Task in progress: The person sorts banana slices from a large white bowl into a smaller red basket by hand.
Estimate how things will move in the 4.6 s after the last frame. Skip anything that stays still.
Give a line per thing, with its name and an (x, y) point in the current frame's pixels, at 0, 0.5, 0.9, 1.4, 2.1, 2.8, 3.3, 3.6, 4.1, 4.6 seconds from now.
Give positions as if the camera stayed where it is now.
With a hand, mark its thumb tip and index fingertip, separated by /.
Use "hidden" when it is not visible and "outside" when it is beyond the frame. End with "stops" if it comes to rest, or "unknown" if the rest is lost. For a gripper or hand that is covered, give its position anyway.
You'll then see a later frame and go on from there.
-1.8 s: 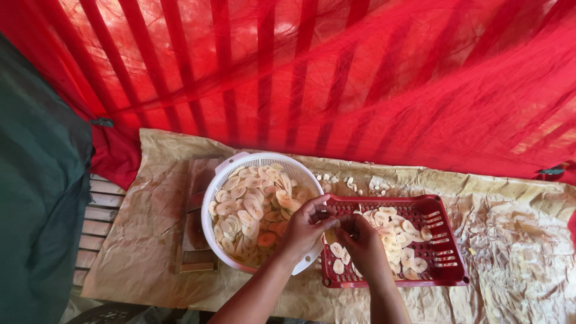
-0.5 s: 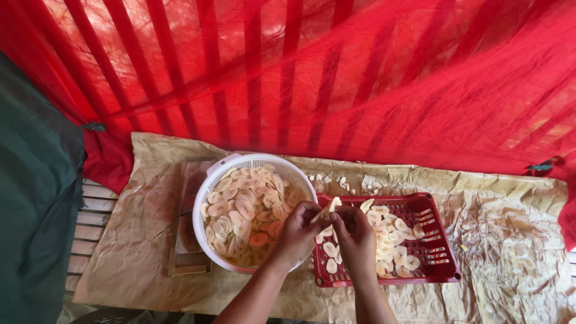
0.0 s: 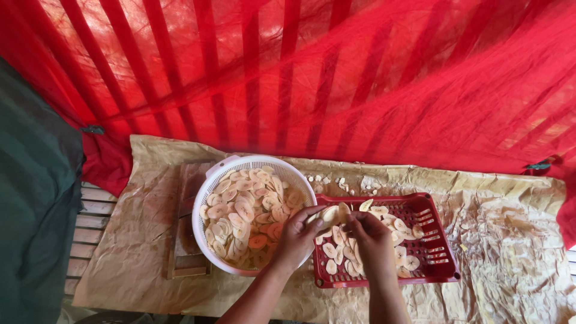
left hand: (323, 219)/(328, 207) (325, 222)/(329, 209) (326, 224)/(328, 212) (325, 224)/(330, 212) (331, 228)/(334, 223) (328, 223)/(331, 220) (319, 219)/(323, 212) (319, 217)/(324, 210) (315, 219)/(323, 210) (314, 220)/(321, 210)
right hand: (350, 218)/(346, 217) (332, 228)/(333, 216) (335, 225)/(335, 215) (357, 218)/(354, 213) (348, 217)/(352, 210) (332, 238)/(335, 220) (376, 213)/(372, 204) (350, 200)/(360, 203) (361, 216)/(366, 214) (371, 213)/(373, 208)

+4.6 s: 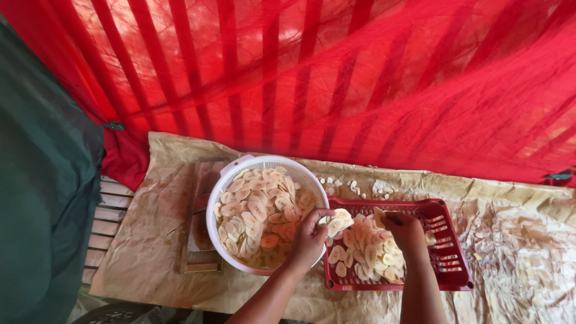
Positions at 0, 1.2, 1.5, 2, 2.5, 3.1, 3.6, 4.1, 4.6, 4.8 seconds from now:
left hand: (327, 225)/(334, 215) (332, 225)/(336, 214) (337, 225)/(338, 217) (340, 231)/(340, 214) (339, 233)/(340, 217) (339, 230)/(338, 214) (335, 226)/(335, 212) (340, 235)/(338, 210) (336, 229)/(332, 205) (336, 228)/(331, 204)
right hand: (384, 220)/(386, 215) (349, 234)/(349, 219) (374, 228)/(378, 222) (341, 227)/(350, 215) (347, 228)/(351, 215) (349, 231)/(353, 220) (378, 231)/(375, 220) (341, 225)/(349, 217) (363, 227)/(362, 215) (380, 224)/(377, 218)

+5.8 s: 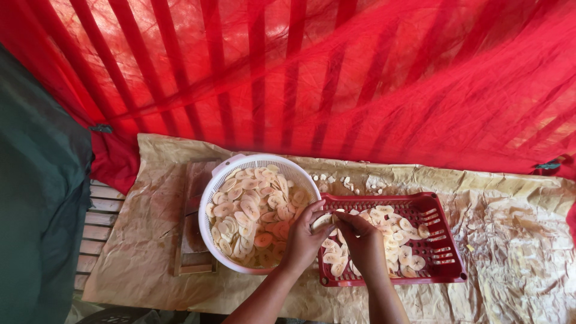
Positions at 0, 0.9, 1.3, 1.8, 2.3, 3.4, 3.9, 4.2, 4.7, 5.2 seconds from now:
bunch of banana slices: (323, 221) (329, 227) (331, 226) (334, 223) (330, 226) (335, 225) (334, 223) (332, 218) (339, 224) (335, 225)
left hand: (332, 226)/(325, 200) (336, 230)/(333, 209) (330, 228)/(329, 205) (330, 229)/(328, 205) (334, 229)/(332, 205) (330, 237)/(328, 199) (329, 229)/(323, 196) (325, 225)/(318, 195) (335, 237)/(331, 199) (326, 225)/(309, 192)
right hand: (340, 226)/(339, 215) (349, 234)/(349, 217) (384, 225)/(394, 212) (378, 229)/(385, 217) (356, 230)/(353, 219) (340, 227)/(342, 224) (356, 234)/(355, 231) (382, 230)/(383, 228) (340, 225)/(347, 223) (375, 236)/(377, 228)

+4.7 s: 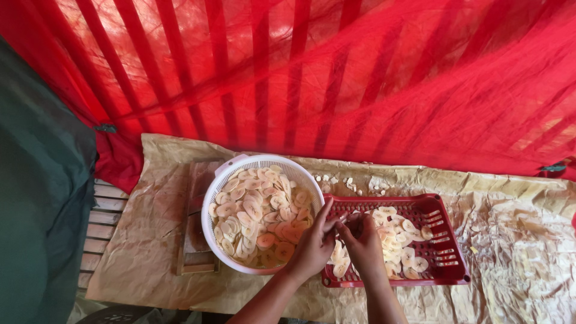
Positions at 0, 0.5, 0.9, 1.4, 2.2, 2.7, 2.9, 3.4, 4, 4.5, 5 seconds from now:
bunch of banana slices: hidden hidden hidden hidden hidden hidden (286, 165) (305, 191) (313, 200) (312, 195) (315, 199)
left hand: (335, 236)/(330, 197) (325, 224)/(308, 190) (330, 228)/(311, 192) (322, 218)/(306, 190) (287, 187)/(294, 182) (293, 177)/(291, 177) (288, 170)/(289, 160) (302, 193)/(309, 188) (306, 197)/(313, 187) stops
right hand: (340, 223)/(347, 221) (374, 234)/(376, 226) (365, 238)/(365, 226) (349, 216)/(350, 211) (340, 183)/(339, 170) (345, 194)/(345, 187) (339, 199)/(338, 191) (306, 191)/(306, 175) (338, 176)/(337, 169) (322, 205)/(320, 198) (339, 228)/(342, 225)

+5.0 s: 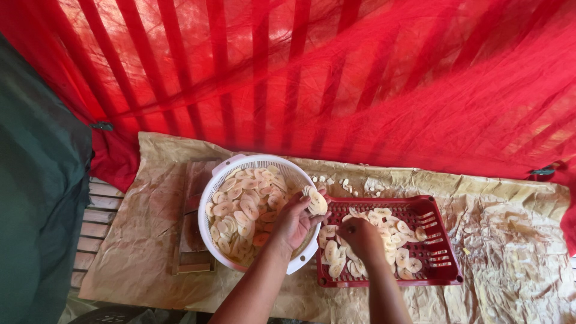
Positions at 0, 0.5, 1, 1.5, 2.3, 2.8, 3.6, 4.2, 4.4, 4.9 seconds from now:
bunch of banana slices: (315, 202) (312, 202) (316, 203) (316, 200) (324, 211) (328, 215) (331, 211) (326, 208) (328, 209) (330, 213)
left hand: (308, 198)/(315, 190) (305, 199)/(312, 191) (313, 204)/(315, 191) (316, 202)/(320, 197) (321, 212)/(329, 200) (336, 214)/(339, 205) (334, 216)/(341, 203) (315, 200)/(328, 196) (316, 205)/(329, 196) (324, 212)/(333, 205)
right hand: (338, 231)/(341, 228) (342, 204)/(342, 201) (349, 177)/(349, 173) (324, 210)/(321, 202) (371, 207)/(371, 200) (351, 213)/(348, 205) (344, 205)/(338, 210) (362, 221)/(356, 228) (361, 230)/(368, 236) (332, 219)/(339, 213)

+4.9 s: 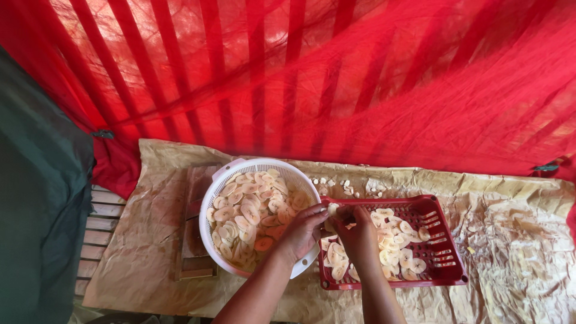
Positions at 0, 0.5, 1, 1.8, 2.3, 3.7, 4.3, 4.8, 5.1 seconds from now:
banana slice: hidden hidden hidden hidden hidden hidden hidden (355, 225) (377, 234)
left hand: (326, 213)/(334, 207) (322, 207)/(332, 201) (330, 218)/(341, 208) (338, 223)/(345, 207) (339, 223)/(346, 207) (340, 226)/(347, 209) (333, 220)/(336, 202) (337, 221)/(341, 206) (331, 217)/(335, 197)
right hand: (334, 220)/(341, 214) (364, 246)/(361, 235) (334, 216)/(344, 212) (341, 220)/(349, 213) (343, 224)/(349, 215) (345, 221)/(353, 215) (372, 222)/(375, 214) (363, 221)/(364, 212) (383, 233)/(386, 218)

